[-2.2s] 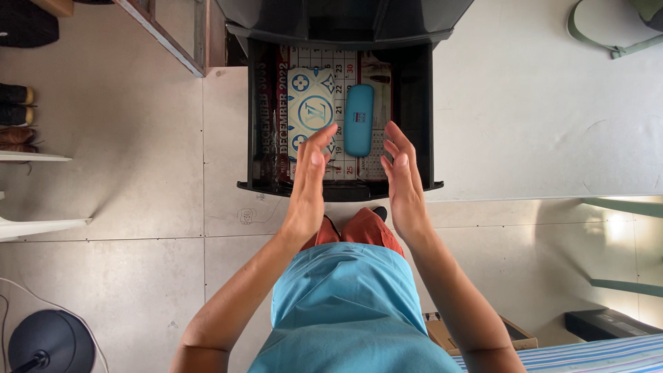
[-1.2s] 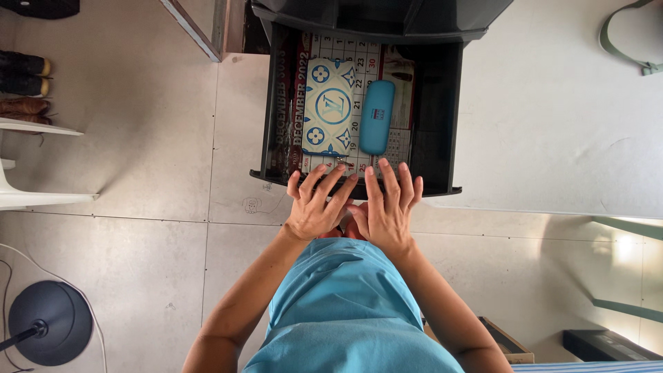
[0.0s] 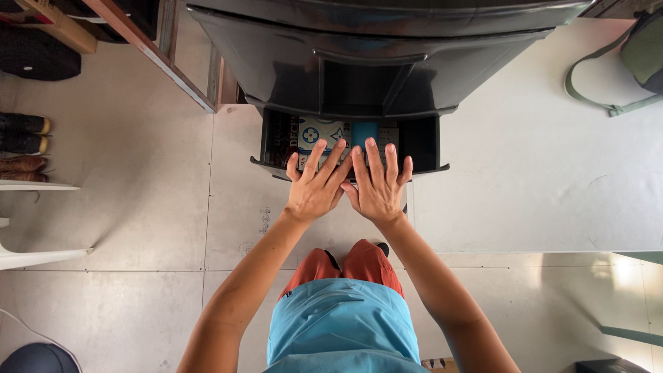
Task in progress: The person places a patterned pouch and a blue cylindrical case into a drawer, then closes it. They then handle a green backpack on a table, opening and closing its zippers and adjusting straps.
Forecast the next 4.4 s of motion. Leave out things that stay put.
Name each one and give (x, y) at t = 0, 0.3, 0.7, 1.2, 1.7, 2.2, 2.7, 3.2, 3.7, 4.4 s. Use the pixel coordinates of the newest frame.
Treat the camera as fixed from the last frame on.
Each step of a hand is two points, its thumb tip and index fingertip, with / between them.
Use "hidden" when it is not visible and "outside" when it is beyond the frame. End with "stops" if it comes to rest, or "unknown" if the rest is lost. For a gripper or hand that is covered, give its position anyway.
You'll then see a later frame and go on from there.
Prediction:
black plastic drawer: (350, 143) (353, 132) (352, 126) (352, 126) (353, 129) (352, 128) (348, 123) (347, 130) (338, 116) (338, 116)
left hand: (343, 172)/(351, 152) (346, 149)/(354, 130) (346, 131)/(352, 111) (345, 128)/(354, 110) (347, 131)/(354, 112) (345, 127)/(353, 108) (345, 136)/(347, 115) (345, 132)/(349, 122) (346, 139)/(345, 113) (368, 185)/(372, 158)
right hand: (344, 181)/(357, 147) (347, 163)/(359, 130) (345, 143)/(360, 112) (345, 141)/(360, 113) (344, 142)/(359, 115) (344, 139)/(358, 111) (338, 147)/(355, 117) (335, 144)/(353, 119) (341, 146)/(351, 118) (374, 178)/(377, 155)

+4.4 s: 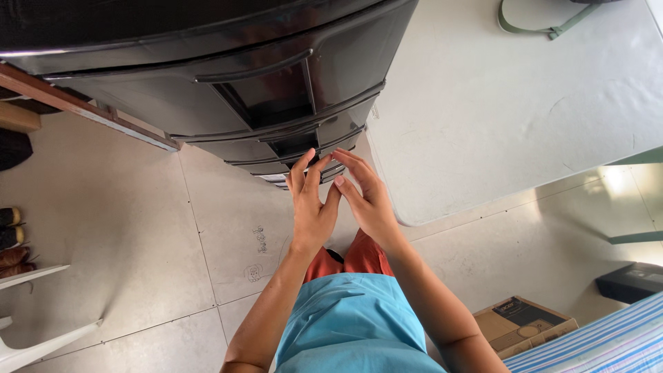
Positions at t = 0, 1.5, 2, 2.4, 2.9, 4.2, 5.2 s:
left hand: (338, 184)/(331, 157) (557, 161)/(549, 133) (579, 137)/(567, 109) (578, 118)/(569, 90) (627, 91)/(621, 61) outside outside
right hand: (338, 176)/(334, 153) (598, 154)/(584, 129) (625, 128)/(605, 106) (621, 114)/(605, 92) outside/(654, 64) outside outside

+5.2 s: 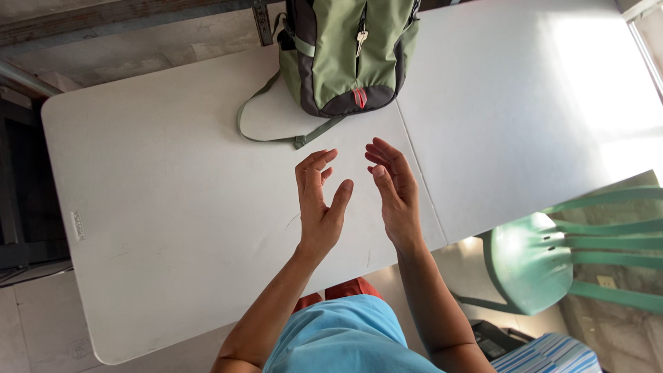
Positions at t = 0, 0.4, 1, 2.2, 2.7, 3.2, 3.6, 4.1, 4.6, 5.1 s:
green and black backpack: (350, 47) (350, 47) (350, 47) (323, 32) (322, 67) (296, 117) (272, 150) (263, 200) (274, 211) (266, 216)
left hand: (351, 182)/(336, 154) (361, 116)/(338, 89) (355, 24)/outside (324, 14)/outside (307, 70)/(293, 62) (257, 128)/(240, 122) (204, 155)/(186, 142) (239, 160)/(230, 144) (322, 167)/(308, 143) (346, 187)/(334, 151)
right hand: (377, 165)/(375, 140) (388, 96)/(391, 71) (364, 19)/outside (365, 0)/outside (356, 58)/(379, 52) (319, 120)/(339, 111) (285, 172)/(303, 159) (291, 223)/(310, 207) (343, 218)/(357, 205) (341, 216)/(358, 194)

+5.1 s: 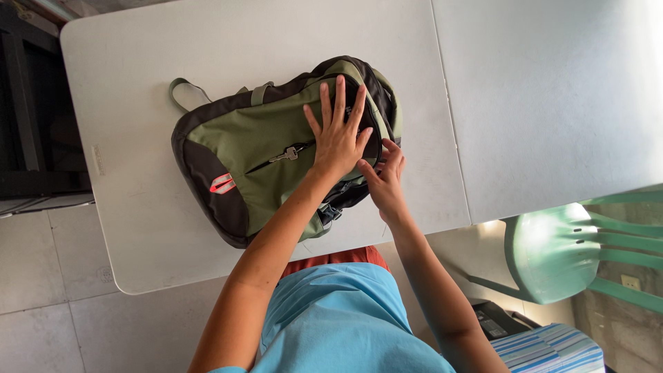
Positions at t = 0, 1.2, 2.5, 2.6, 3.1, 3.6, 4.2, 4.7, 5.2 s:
left hand: (371, 131)/(362, 88) (313, 174)/(281, 145) (302, 188)/(276, 149) (304, 188)/(276, 149) (305, 188)/(278, 150) (305, 183)/(281, 149) (314, 161)/(304, 141) (305, 150)/(310, 141) (303, 147)/(312, 138)
right hand: (360, 163)/(383, 140) (316, 169)/(334, 124) (293, 164)/(282, 145) (293, 161)/(283, 146) (297, 158)/(295, 156) (290, 166)/(305, 155) (318, 137)/(323, 128) (322, 131)/(322, 126) (324, 125)/(323, 124)

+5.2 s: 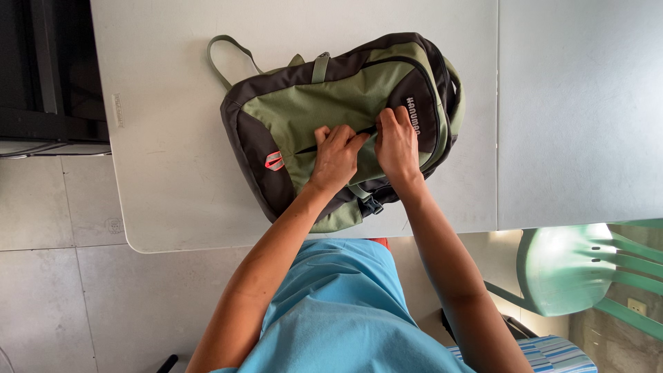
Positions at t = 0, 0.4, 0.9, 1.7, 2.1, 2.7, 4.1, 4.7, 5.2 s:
left hand: (354, 143)/(367, 136) (361, 142)/(366, 121) (366, 143)/(363, 76) (333, 122)/(308, 85) (333, 133)/(309, 94) (329, 161)/(302, 133) (323, 139)/(297, 90) (323, 140)/(298, 94) (328, 137)/(301, 103)
right hand: (382, 124)/(382, 122) (374, 124)/(374, 100) (372, 111)/(389, 74) (367, 106)/(378, 72) (368, 108)/(381, 75) (354, 145)/(374, 104) (334, 126)/(344, 89) (333, 129)/(343, 92) (340, 137)/(353, 98)

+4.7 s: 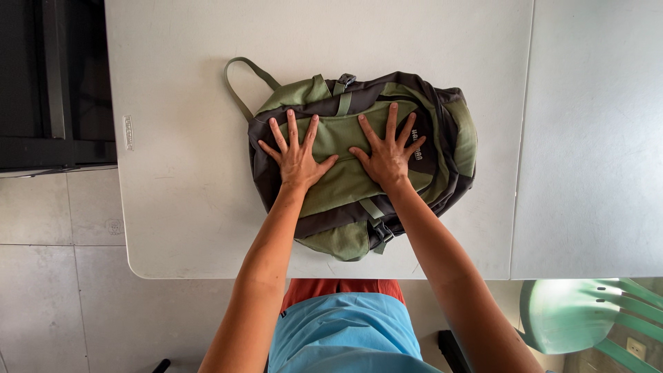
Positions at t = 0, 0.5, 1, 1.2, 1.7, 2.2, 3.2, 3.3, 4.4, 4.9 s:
green and black backpack: (359, 163) (363, 162) (365, 158) (364, 158) (362, 156) (361, 159) (347, 173) (345, 172) (350, 164) (349, 165)
left hand: (336, 162)/(316, 116) (342, 161)/(319, 125) (355, 207)/(343, 176) (354, 207)/(342, 177) (357, 213)/(345, 183) (357, 223)/(348, 191) (358, 239)/(359, 209) (358, 239)/(360, 210) (365, 228)/(375, 218) (367, 228)/(379, 220)
right hand: (347, 152)/(360, 118) (353, 161)/(369, 124) (356, 196)/(375, 158) (355, 195)/(374, 159) (359, 205)/(376, 171) (358, 207)/(376, 177) (363, 237)/(394, 214) (364, 237)/(395, 215) (367, 235)/(379, 224) (369, 233)/(382, 223)

